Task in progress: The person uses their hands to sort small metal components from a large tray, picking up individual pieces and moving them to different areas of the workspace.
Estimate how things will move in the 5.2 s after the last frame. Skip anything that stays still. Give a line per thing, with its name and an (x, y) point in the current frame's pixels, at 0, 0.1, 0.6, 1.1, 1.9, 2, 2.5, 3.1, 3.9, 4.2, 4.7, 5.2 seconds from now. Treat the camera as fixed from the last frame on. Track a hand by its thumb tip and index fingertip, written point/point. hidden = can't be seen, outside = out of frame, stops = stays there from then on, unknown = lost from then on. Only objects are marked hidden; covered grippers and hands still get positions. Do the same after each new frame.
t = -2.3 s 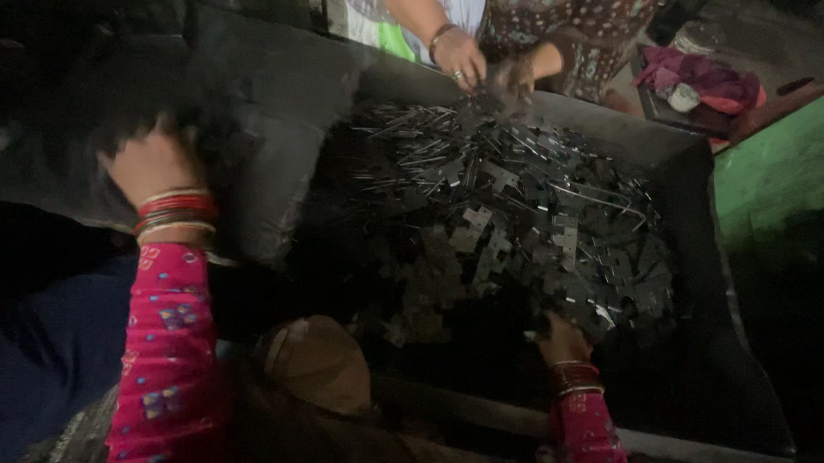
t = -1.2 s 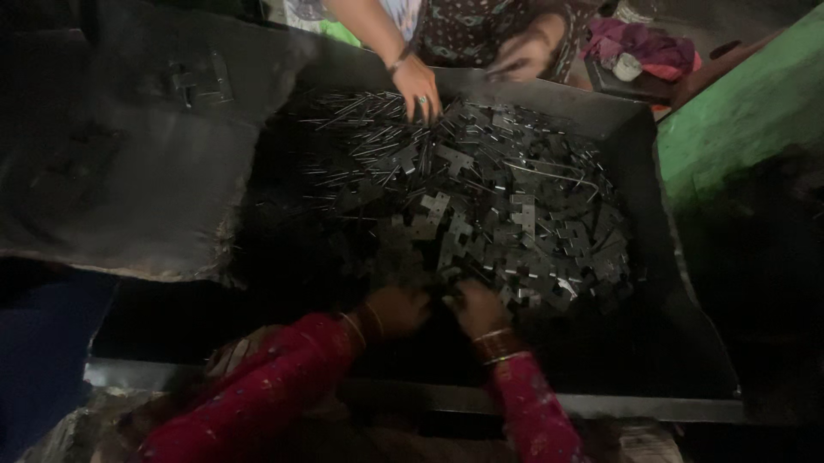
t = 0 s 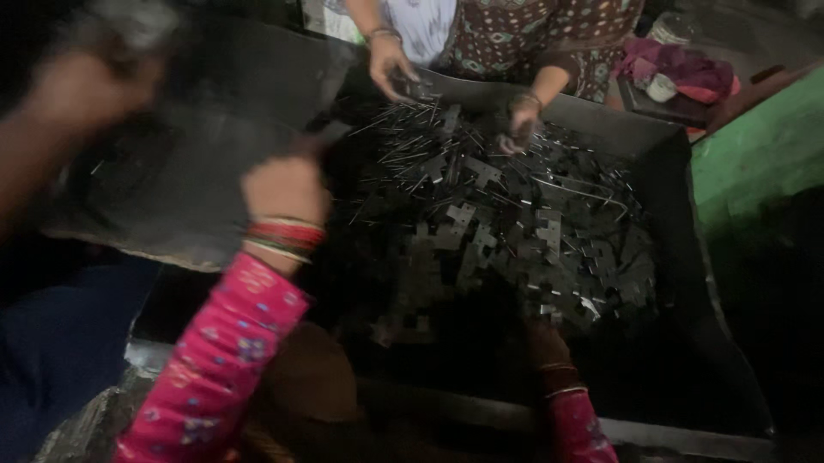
dark notched hinge plate: (322, 138) (244, 133) (159, 162) hidden hidden hidden hidden hidden hidden hidden hidden hidden
dark notched hinge plate: hidden hidden hidden (408, 283) (420, 229) (426, 239) (381, 205) (193, 164) hidden hidden hidden hidden
dark notched hinge plate: hidden hidden hidden hidden hidden hidden hidden hidden (420, 284) (431, 286) (419, 256) (408, 232)
small bunch of hinge plates: hidden hidden (548, 314) (550, 319) (559, 311) (529, 320) hidden hidden hidden hidden (530, 323) hidden
left hand: (308, 187)/(302, 183) (254, 167)/(245, 152) (399, 256)/(399, 247) (390, 320)/(388, 316) (403, 244)/(410, 216) (415, 254)/(423, 232) (373, 232)/(370, 235) (400, 256)/(393, 257) (428, 332)/(430, 315) (445, 286)/(437, 261) (422, 249)/(422, 239) (397, 246)/(405, 243)
right hand: (514, 336)/(525, 318) (516, 338)/(525, 316) (534, 326)/(541, 305) (560, 298)/(557, 290) (577, 279)/(554, 283) (544, 288)/(526, 290) (505, 311)/(528, 316) (516, 313)/(536, 305) (486, 342)/(487, 334) (481, 350)/(480, 335) (553, 301)/(535, 296) (479, 345)/(479, 319)

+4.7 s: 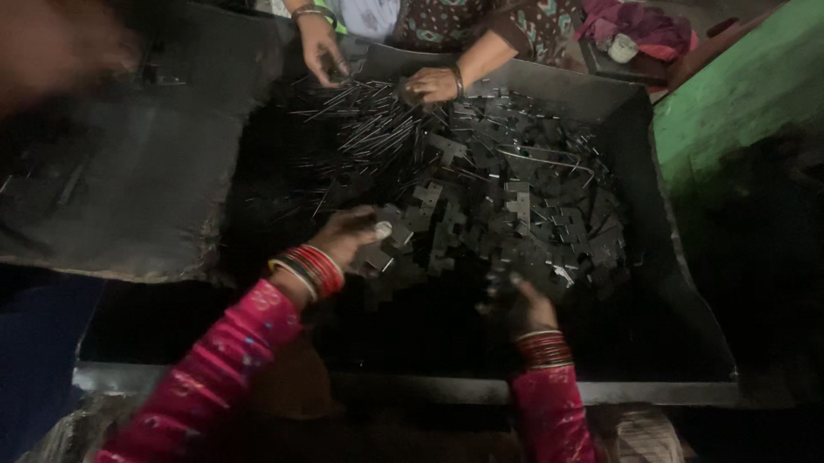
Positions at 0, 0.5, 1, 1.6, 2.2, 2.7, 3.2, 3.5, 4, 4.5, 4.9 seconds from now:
dark notched hinge plate: (384, 240) (369, 218) (79, 179) (79, 179) hidden hidden hidden hidden hidden hidden hidden
dark notched hinge plate: hidden hidden hidden hidden (374, 234) (383, 241) (343, 216) (76, 120) (94, 168) hidden hidden
small bunch of hinge plates: (502, 296) hidden hidden (542, 304) (522, 304) (509, 304) hidden hidden hidden (543, 291) hidden
left hand: (386, 233)/(387, 223) (361, 232)/(370, 229) (270, 176)/(229, 129) (344, 301)/(341, 296) (379, 230)/(380, 207) (383, 234)/(383, 215) (358, 237)/(360, 232) (107, 149)/(103, 150) (303, 182)/(287, 165) (388, 280)/(405, 264) (397, 238)/(396, 232)
right hand: (523, 272)/(506, 269) (456, 323)/(454, 297) (479, 309)/(477, 294) (561, 303)/(550, 304) (435, 329)/(425, 313) (528, 270)/(504, 272) (478, 274)/(502, 252) (512, 258)/(535, 266) (516, 252)/(536, 242) (530, 286)/(544, 270) (441, 301)/(449, 298)

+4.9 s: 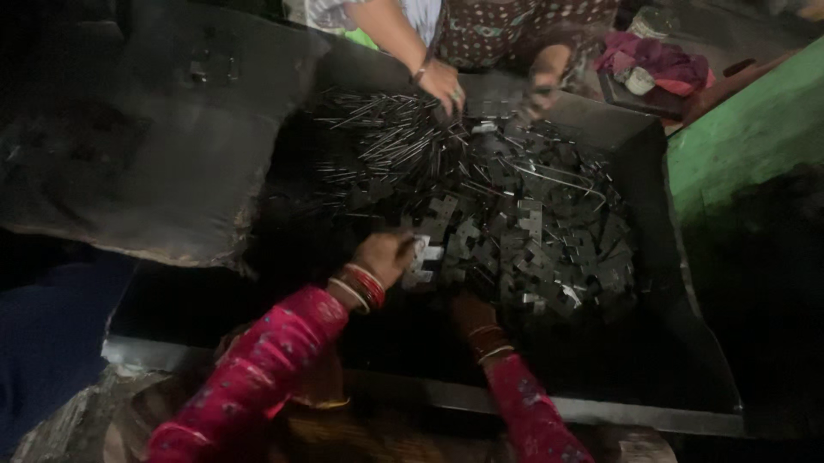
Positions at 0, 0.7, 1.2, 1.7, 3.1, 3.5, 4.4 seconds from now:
dark notched hinge plate: (422, 261) (456, 298) (216, 124) (168, 143) hidden hidden hidden
dark notched hinge plate: hidden hidden hidden hidden (447, 296) (335, 165) (181, 149)
left hand: (418, 243)/(417, 238) (462, 321)/(449, 283) (231, 155)/(225, 150) (383, 231)/(381, 210) (446, 314)/(437, 295) (343, 192)/(353, 169) (398, 279)/(405, 272)
right hand: (452, 311)/(460, 308) (484, 295)/(470, 290) (536, 304)/(543, 277) (587, 287)/(585, 280) (480, 297)/(470, 294) (525, 304)/(532, 292) (558, 303)/(577, 299)

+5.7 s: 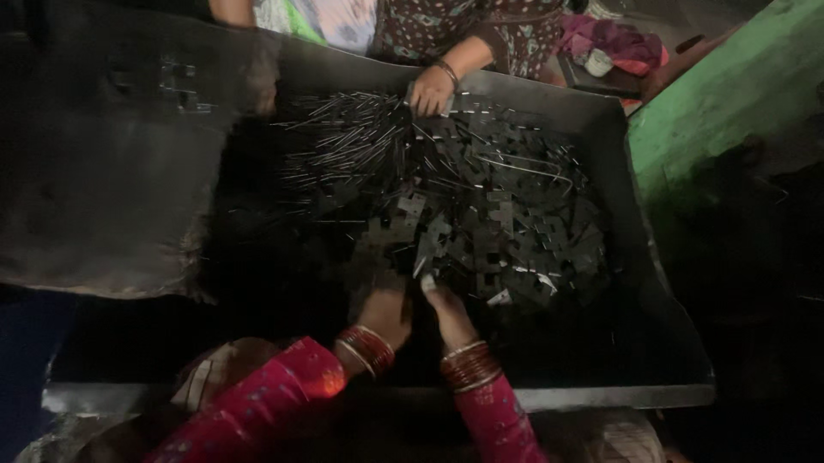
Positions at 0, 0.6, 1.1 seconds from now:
dark notched hinge plate: (406, 283) (273, 159) (139, 161)
left hand: (417, 309)/(413, 294) (271, 201)/(269, 176) (303, 212)/(282, 185)
right hand: (438, 285)/(434, 279) (515, 280)/(522, 271) (524, 274)/(530, 268)

